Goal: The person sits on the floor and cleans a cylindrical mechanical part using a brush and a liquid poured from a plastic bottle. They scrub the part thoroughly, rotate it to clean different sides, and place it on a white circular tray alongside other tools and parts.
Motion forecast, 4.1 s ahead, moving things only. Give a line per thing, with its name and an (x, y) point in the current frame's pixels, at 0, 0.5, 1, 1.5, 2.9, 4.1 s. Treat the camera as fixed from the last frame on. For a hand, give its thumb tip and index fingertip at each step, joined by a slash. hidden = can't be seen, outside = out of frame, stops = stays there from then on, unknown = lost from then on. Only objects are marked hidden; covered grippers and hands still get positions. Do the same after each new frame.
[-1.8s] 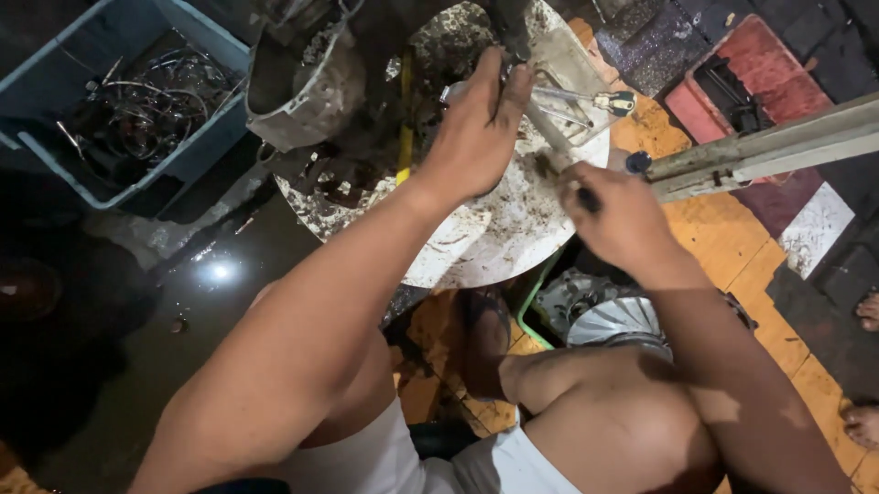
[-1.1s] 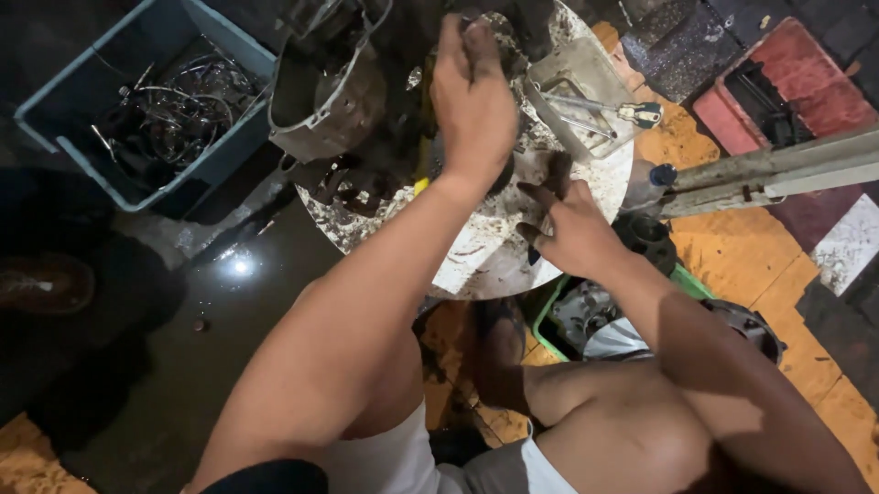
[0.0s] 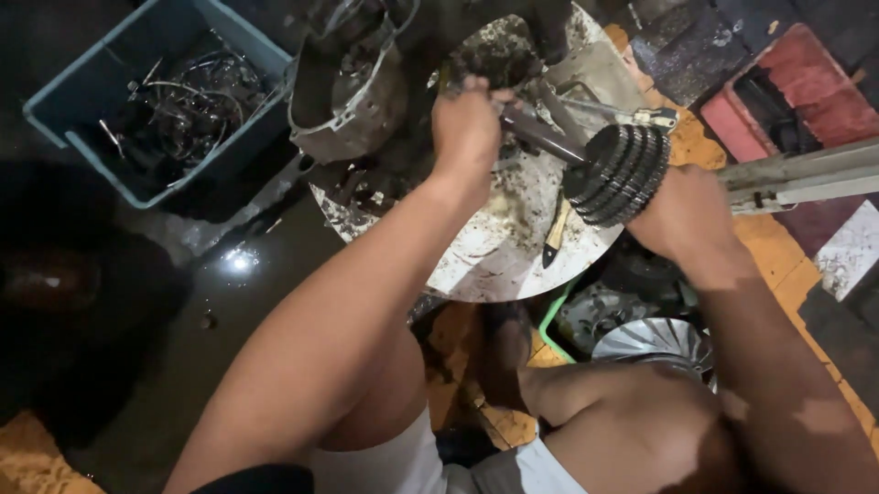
metal shaft with toothed gear: (602, 167) (602, 129) (574, 168) (574, 167) (565, 155) (573, 141)
clear plastic bottle with blue cap: (664, 189) (664, 189) (664, 189) (664, 189) (664, 189) (853, 120)
shiny round metal housing: hidden (508, 113) (489, 140) (493, 142) hidden hidden
left hand: (478, 88)/(487, 81) (489, 138)/(507, 130) (542, 204)/(538, 194) (467, 137)/(478, 110) (563, 227)/(536, 85) (568, 208)/(553, 83)
right hand: (637, 203)/(656, 217) (696, 108)/(709, 142) (627, 123)/(666, 173) (651, 135)/(653, 151) (695, 205)/(700, 192) (697, 140)/(668, 102)

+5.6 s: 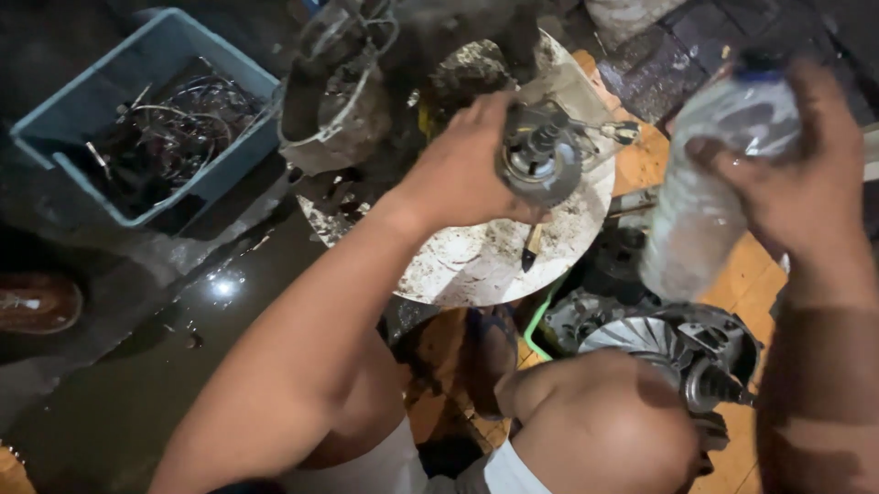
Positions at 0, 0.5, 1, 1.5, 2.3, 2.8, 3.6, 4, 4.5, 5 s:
metal shaft with toothed gear: (540, 154) (530, 157) (522, 137) (497, 141) (540, 166) (547, 155) stops
wooden paintbrush with black tip: (534, 237) (534, 237) (534, 237) (553, 209) (666, 190) (674, 187) (681, 200) (650, 218) (638, 217) (637, 229)
clear plastic bottle with blue cap: (717, 178) (686, 177) (627, 206) stops
left hand: (544, 225)/(509, 93) (528, 220)/(517, 102) (529, 199)/(506, 87) (504, 202)/(476, 86) (549, 229)/(517, 100) (555, 221)/(521, 95) (558, 233)/(534, 107) (552, 224)/(531, 103) (553, 216)/(523, 98) (558, 225)/(526, 100)
right hand: (695, 154)/(752, 84) (678, 163)/(756, 158) (621, 225)/(665, 189) (556, 239)/(542, 244) (690, 171)/(673, 181) (698, 179)/(682, 189) (660, 182)/(662, 196) (638, 197)/(643, 199) (613, 215)/(617, 209) (607, 235)/(612, 212)

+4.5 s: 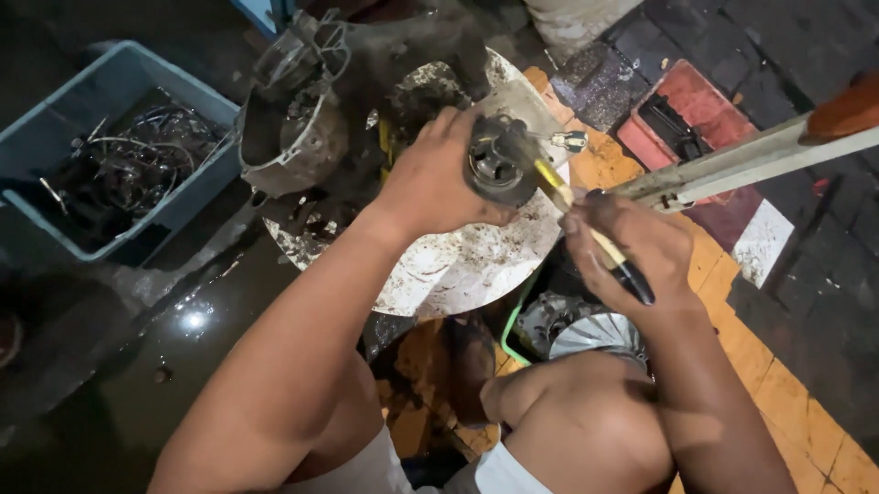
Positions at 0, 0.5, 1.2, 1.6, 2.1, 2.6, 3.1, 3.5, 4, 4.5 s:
wooden paintbrush with black tip: (580, 214) (579, 225) (598, 205) (603, 165) (567, 122) (549, 68) (570, 90) (608, 134) (593, 107) (518, 120)
left hand: (511, 220)/(476, 112) (516, 228)/(479, 114) (513, 227)/(481, 115) (506, 240)/(492, 126) (511, 236)/(468, 84) (495, 230)/(448, 70) (498, 235)/(454, 77) (500, 234)/(469, 94) (506, 234)/(463, 79) (504, 225)/(452, 65)
right hand: (562, 214)/(565, 209) (557, 233)/(561, 212) (589, 198)/(590, 201) (592, 155)/(594, 163) (555, 113)/(558, 123) (530, 68)/(540, 82) (546, 85)/(551, 101) (589, 137)/(598, 161) (581, 104)/(585, 111) (490, 134)/(489, 137)

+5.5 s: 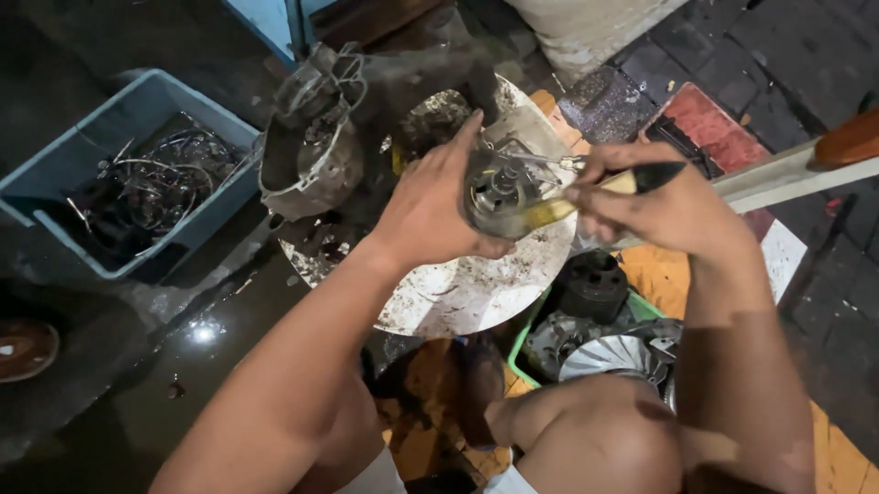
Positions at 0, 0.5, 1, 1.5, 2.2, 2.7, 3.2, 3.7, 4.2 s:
wooden paintbrush with black tip: (588, 198) (615, 155) (548, 150) (588, 210) (617, 187) (625, 179) (608, 172) (602, 164) (614, 169)
left hand: (516, 255)/(478, 114) (517, 256)/(497, 131) (521, 258)/(485, 145) (521, 252)/(489, 147) (517, 258)/(486, 139) (515, 259)/(487, 142) (514, 254)/(484, 142) (508, 261)/(484, 149) (510, 256)/(479, 142)
right hand: (572, 192)/(586, 206) (597, 147)/(601, 159) (518, 150)/(526, 156) (567, 216)/(570, 226) (599, 184)/(604, 191) (606, 167)/(617, 182) (592, 162)/(603, 177) (590, 154)/(595, 159) (592, 156)/(596, 168)

